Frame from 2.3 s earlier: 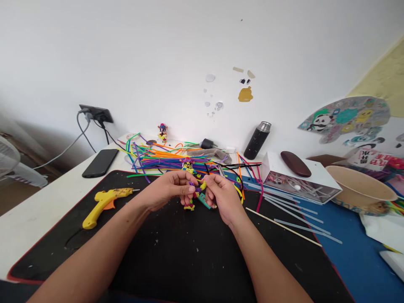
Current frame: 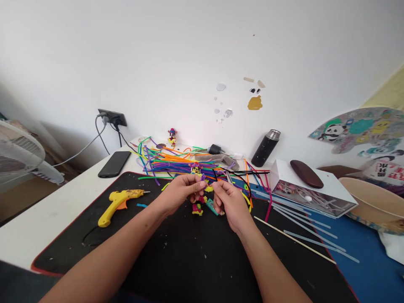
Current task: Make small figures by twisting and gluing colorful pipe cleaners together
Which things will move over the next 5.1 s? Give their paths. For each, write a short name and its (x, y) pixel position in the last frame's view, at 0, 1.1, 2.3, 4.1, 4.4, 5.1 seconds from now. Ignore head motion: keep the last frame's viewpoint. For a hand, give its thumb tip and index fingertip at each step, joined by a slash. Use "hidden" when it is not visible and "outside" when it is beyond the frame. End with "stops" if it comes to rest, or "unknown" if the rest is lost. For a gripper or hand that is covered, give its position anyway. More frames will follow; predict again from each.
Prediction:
small purple and yellow pipe cleaner piece: (206, 182) (197, 277) hidden hidden hidden (215, 254)
bundle of multicolored pipe cleaners: (183, 162) (183, 162) (180, 154) (177, 157) (176, 156) (169, 153)
left hand: (209, 183)/(202, 191) (185, 288)/(201, 280) unknown
right hand: (213, 181)/(213, 190) (195, 185)/(200, 196) (185, 151)/(189, 150) (171, 173)/(174, 174) (168, 168)/(171, 170) (175, 153)/(176, 154)

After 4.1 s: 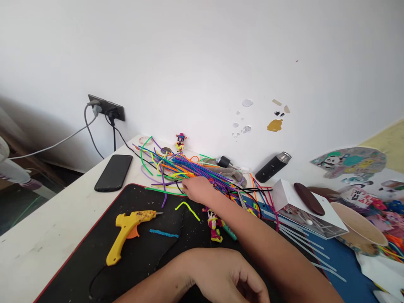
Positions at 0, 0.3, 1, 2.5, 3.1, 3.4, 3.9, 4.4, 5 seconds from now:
small purple and yellow pipe cleaner piece: hidden hidden outside (235, 207) (245, 228) (244, 223) (240, 219) stops
long yellow pipe cleaner: hidden hidden hidden (219, 275) (210, 267) (211, 269) (221, 279) (234, 288) (276, 293)
bundle of multicolored pipe cleaners: (188, 168) (188, 168) (183, 166) (210, 181) stops
right hand: (185, 188)/(186, 189) (183, 184)/(184, 184) (194, 171)/(194, 171) (232, 234)/(226, 236) (251, 222)/(238, 218) (254, 223)/(241, 219) (260, 218)/(252, 219) (258, 221)/(250, 222) (253, 224)/(246, 223)

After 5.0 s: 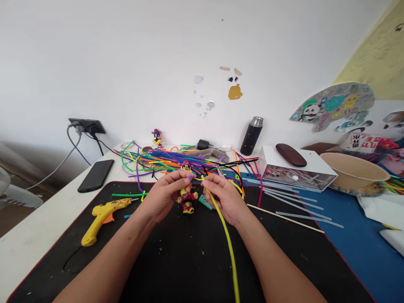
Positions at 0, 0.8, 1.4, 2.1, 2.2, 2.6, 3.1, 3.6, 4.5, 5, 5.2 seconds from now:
small purple and yellow pipe cleaner piece: (188, 182) (190, 191) (194, 185) (189, 182) (190, 183) (191, 186) (188, 182) (186, 182) (189, 185) (190, 185) (192, 189)
long yellow pipe cleaner: (229, 240) (230, 251) (234, 250) (212, 243) (215, 242) (212, 244) (216, 244) (216, 248) (237, 246) (196, 194) (201, 194)
left hand: (192, 180)/(193, 177) (199, 184)/(194, 187) (197, 186)/(197, 186) (198, 183)/(193, 189) (198, 184)/(194, 188) (199, 188)/(196, 190) (196, 182)/(191, 185) (190, 180)/(188, 184) (197, 186)/(193, 188) (192, 186)/(190, 190) (196, 194)/(194, 198)
right hand: (201, 181)/(205, 186) (196, 185)/(198, 187) (199, 181)/(204, 185) (195, 186)/(197, 184) (195, 186)/(197, 183) (193, 187)/(198, 185) (193, 187)/(195, 187) (190, 197)/(191, 197) (196, 188)/(194, 195) (197, 189)/(196, 192) (202, 184)/(201, 187)

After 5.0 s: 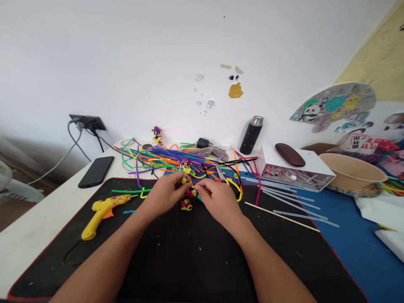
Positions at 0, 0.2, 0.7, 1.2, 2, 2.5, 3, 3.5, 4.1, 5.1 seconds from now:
long yellow pipe cleaner: (194, 191) (199, 192) (199, 179) (230, 242) (229, 237) (232, 237) (233, 236) (230, 233) (196, 188) (224, 232)
left hand: (190, 184)/(188, 188) (194, 192)/(192, 195) (196, 184)/(191, 186) (193, 178)/(188, 181) (199, 186)/(193, 189) (193, 181)/(189, 185) (201, 194)/(193, 197) (196, 182)/(191, 185) (194, 183)/(191, 185) (199, 187)/(194, 190)
right hand: (196, 187)/(194, 189) (200, 182)/(199, 185) (198, 184)/(194, 188) (193, 188)/(191, 190) (199, 184)/(196, 190) (197, 187)/(196, 189) (197, 186)/(197, 190) (196, 182)/(195, 189) (196, 187)/(196, 189) (197, 178)/(200, 191)

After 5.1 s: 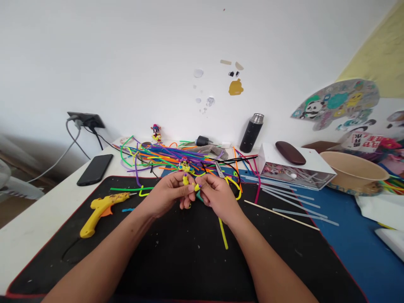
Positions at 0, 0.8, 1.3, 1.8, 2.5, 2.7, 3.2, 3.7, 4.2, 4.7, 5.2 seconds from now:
small purple and yellow pipe cleaner piece: (191, 183) (184, 176) (186, 177) (187, 176) (187, 176) (187, 177) (187, 179) stops
long yellow pipe cleaner: (222, 231) (191, 182) (209, 214) (222, 231) (222, 232) (224, 232) (225, 234) (193, 183) (193, 182) (228, 233) (228, 234)
left hand: (197, 186)/(193, 189) (193, 175)/(187, 175) (196, 177)/(190, 179) (192, 178)/(191, 181) (192, 179)/(191, 181) (190, 178)/(191, 180) (192, 179)/(191, 182) (192, 176)/(191, 181) (193, 178)/(190, 183) (195, 181)/(193, 182) (198, 179)/(193, 183)
right hand: (195, 177)/(198, 189) (191, 185)/(188, 194) (192, 178)/(193, 195) (193, 179)/(193, 194) (191, 181)/(191, 192) (191, 181)/(190, 190) (192, 182)/(192, 186) (191, 184)/(192, 189) (192, 184)/(192, 188) stops

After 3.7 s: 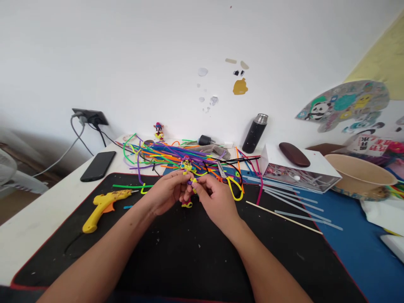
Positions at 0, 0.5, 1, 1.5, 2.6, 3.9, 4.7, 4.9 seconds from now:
long yellow pipe cleaner: (195, 182) (195, 181) (229, 234) (229, 235) (229, 234) (193, 187) (201, 187) (201, 186)
left hand: (194, 175)/(193, 180) (195, 177)/(192, 182) (197, 180)/(195, 181) (201, 178)/(196, 182) (198, 182)/(195, 183) (193, 176)/(189, 179) (199, 189)/(195, 190) (201, 189)/(193, 189)
right hand: (194, 183)/(194, 188) (194, 183)/(194, 187) (195, 181)/(196, 187) (197, 181)/(196, 186) (197, 180)/(196, 187) (190, 192)/(190, 188) (202, 180)/(201, 183) (203, 178)/(201, 184)

